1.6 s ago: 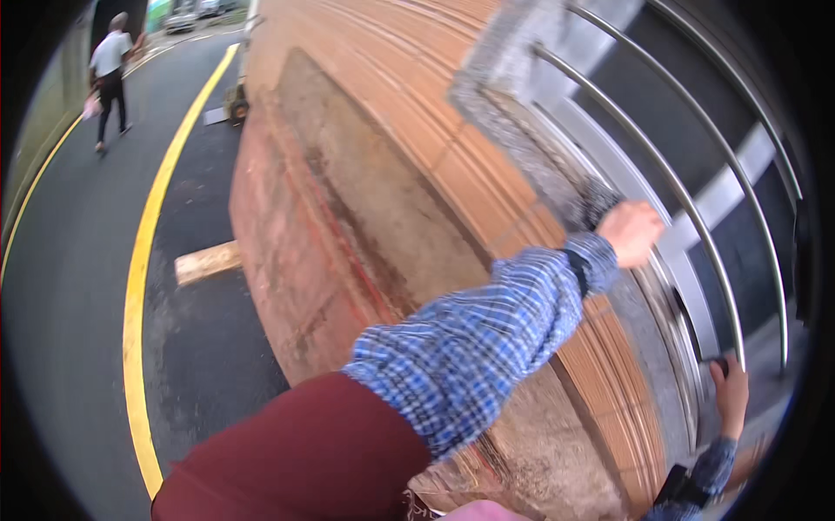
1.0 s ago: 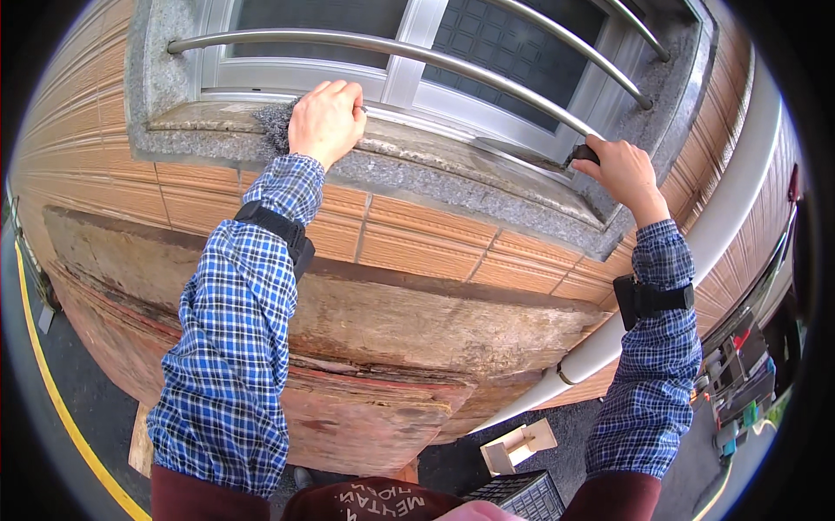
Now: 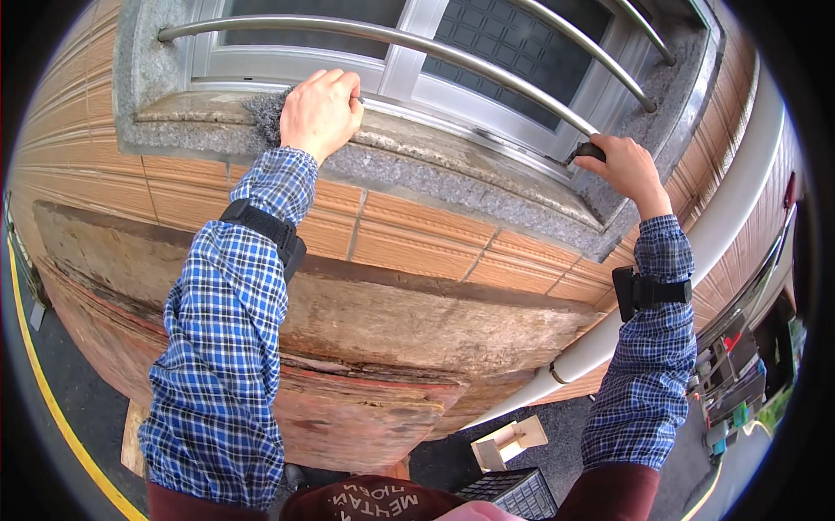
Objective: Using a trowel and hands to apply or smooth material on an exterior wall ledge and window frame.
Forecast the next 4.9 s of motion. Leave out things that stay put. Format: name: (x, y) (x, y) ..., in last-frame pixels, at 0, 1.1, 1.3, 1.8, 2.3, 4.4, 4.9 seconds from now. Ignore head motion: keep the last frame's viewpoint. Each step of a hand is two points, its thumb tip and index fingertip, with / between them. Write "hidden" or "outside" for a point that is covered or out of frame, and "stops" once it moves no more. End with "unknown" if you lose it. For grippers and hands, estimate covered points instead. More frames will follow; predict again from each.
pointed metal trowel with dark handle: (545, 152) (532, 144) (535, 144) (525, 139) (534, 141) (505, 128) (501, 130)
right hand: (578, 161)/(593, 147) (570, 142)/(590, 140) (573, 142)/(593, 137) (559, 137)/(582, 131) (567, 138)/(588, 130) (542, 124)/(563, 113) (538, 128)/(558, 117)

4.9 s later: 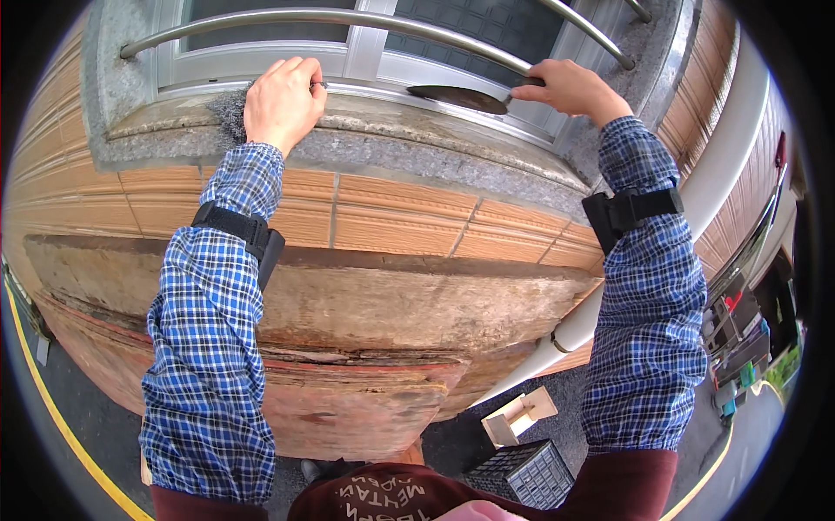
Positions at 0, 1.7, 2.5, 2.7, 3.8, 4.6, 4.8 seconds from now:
pointed metal trowel with dark handle: (475, 99) (494, 106) (492, 98) (486, 97) (492, 103) (485, 100) (495, 101)
right hand: (512, 93)/(533, 82) (537, 124)/(542, 97) (537, 120)/(543, 100) (530, 120)/(534, 97) (539, 130)/(539, 103) (536, 124)/(535, 99) (546, 126)/(542, 102)

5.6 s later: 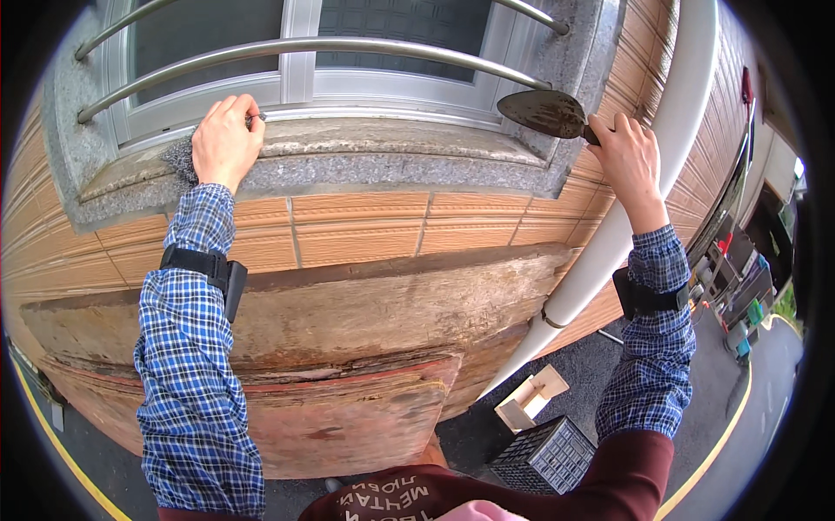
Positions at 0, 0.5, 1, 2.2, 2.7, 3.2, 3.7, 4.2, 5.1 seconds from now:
grey steel wool scrubber: (183, 158) (189, 155) (196, 155) hidden hidden (198, 143) hidden hidden hidden
pointed metal trowel with dark handle: (555, 116) (531, 136) (462, 90) (391, 81) (382, 88) (380, 91) (374, 85) stops
left hand: (254, 116)/(250, 113) (258, 114)/(254, 113) (265, 114)/(260, 113) (192, 140)/(195, 136) (130, 135)/(123, 128) (219, 123)/(221, 120) (214, 125)/(217, 122) (239, 121)/(237, 118) (204, 122)/(206, 122)
right hand: (593, 144)/(596, 120) (577, 156)/(589, 142) (511, 143)/(524, 129) (444, 122)/(462, 106) (437, 125)/(458, 108) stops

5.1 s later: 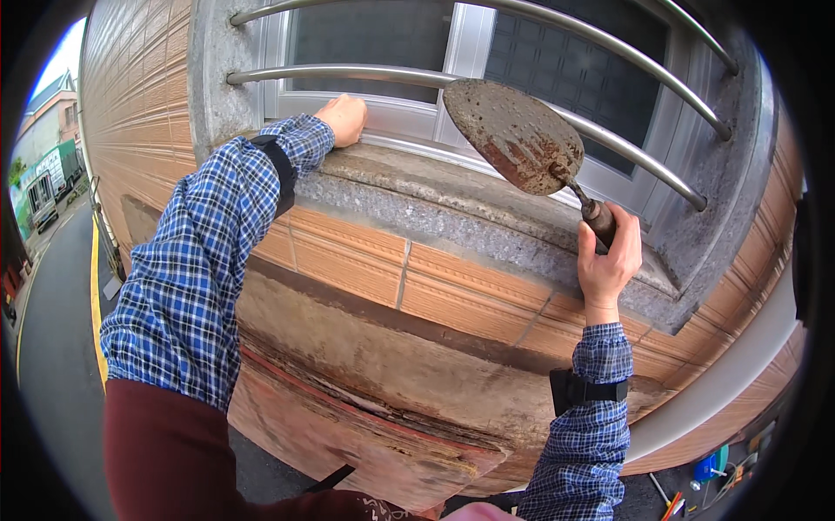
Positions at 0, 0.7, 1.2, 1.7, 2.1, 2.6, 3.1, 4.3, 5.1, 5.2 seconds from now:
grey steel wool scrubber: hidden hidden hidden hidden hidden (381, 133) hidden hidden (282, 151) (282, 152)
pointed metal trowel with dark handle: (527, 147) (521, 156) (527, 154) (526, 166) (519, 167) (559, 148) (540, 146) (519, 145) (509, 164) (504, 166)
left hand: (353, 131)/(355, 131) (403, 133)/(408, 131) (388, 137)/(387, 136) (258, 124)/(260, 119) (284, 129)/(286, 125) (452, 158)/(456, 157) (428, 133)/(430, 131) (390, 122)/(397, 117) (350, 128)/(349, 127) (350, 128)/(349, 126)
right hand: (575, 219)/(606, 204) (574, 221)/(606, 204) (578, 220)/(610, 204) (577, 227)/(607, 209) (572, 225)/(602, 208) (593, 224)/(620, 211) (585, 223)/(618, 210) (571, 218)/(607, 205) (567, 214)/(583, 183) (564, 213)/(577, 181)

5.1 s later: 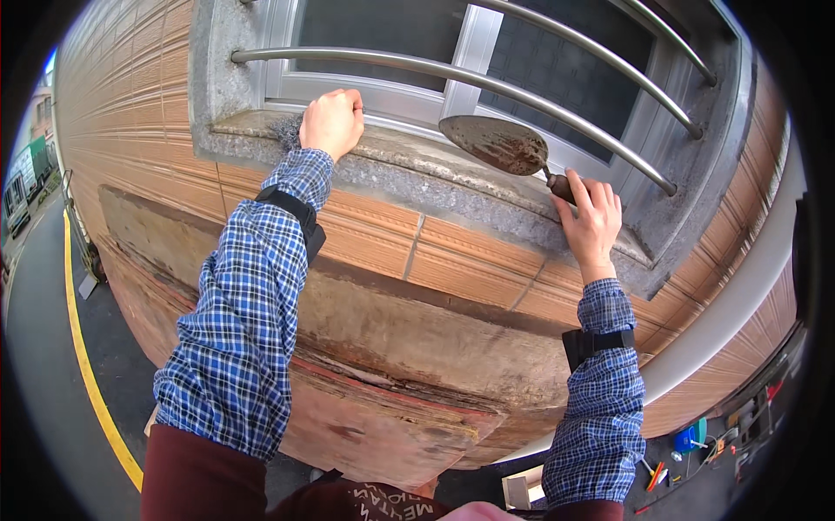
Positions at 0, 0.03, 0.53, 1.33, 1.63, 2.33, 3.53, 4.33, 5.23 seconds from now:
pointed metal trowel with dark handle: (508, 150) (503, 151) (489, 130) (477, 130) (478, 129) (450, 121) (599, 169) (616, 185) (612, 190)
right hand: (557, 195)/(572, 169) (555, 194)/(567, 167) (544, 157)/(540, 124) (532, 158)/(527, 128) (538, 151)/(529, 124) (514, 137)/(499, 112) (647, 211)/(649, 179) (667, 221)/(657, 197) (669, 227)/(659, 201)

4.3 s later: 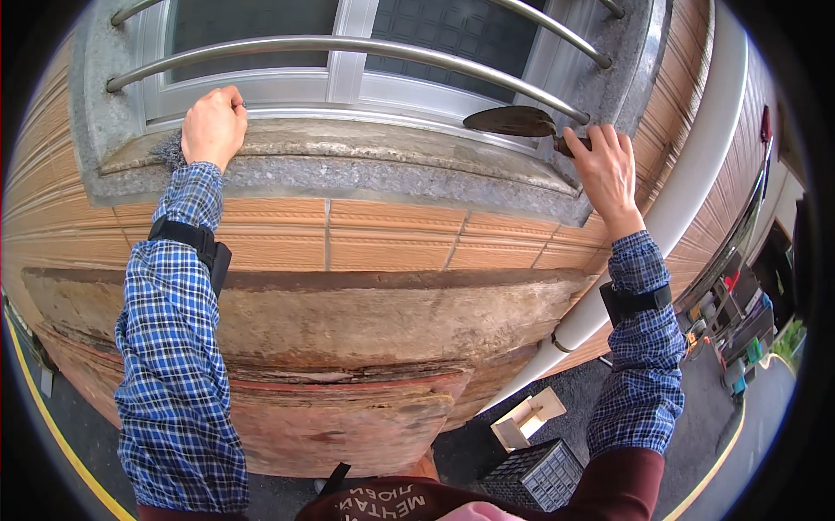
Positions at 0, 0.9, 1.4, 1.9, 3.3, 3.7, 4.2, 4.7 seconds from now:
grey steel wool scrubber: (171, 152) (166, 153) (161, 159) (200, 141) hidden hidden hidden (546, 175)
pointed metal trowel with dark handle: (523, 124) (520, 130) (550, 143) (570, 197) (569, 394) (574, 409) (563, 407) (592, 325)
left hand: (237, 105)/(234, 103) (235, 105)/(231, 103) (224, 109)/(222, 109) (250, 110)/(249, 105) (439, 120)/(439, 115) (528, 152)/(531, 150) (534, 140)/(529, 142) (542, 184)/(547, 170)
right hand: (585, 150)/(570, 129) (588, 155)/(572, 132) (598, 162)/(590, 142) (607, 249)/(616, 230) (566, 438)/(581, 426) (568, 447)/(583, 440) (553, 450)/(569, 440) (573, 374)/(579, 369)

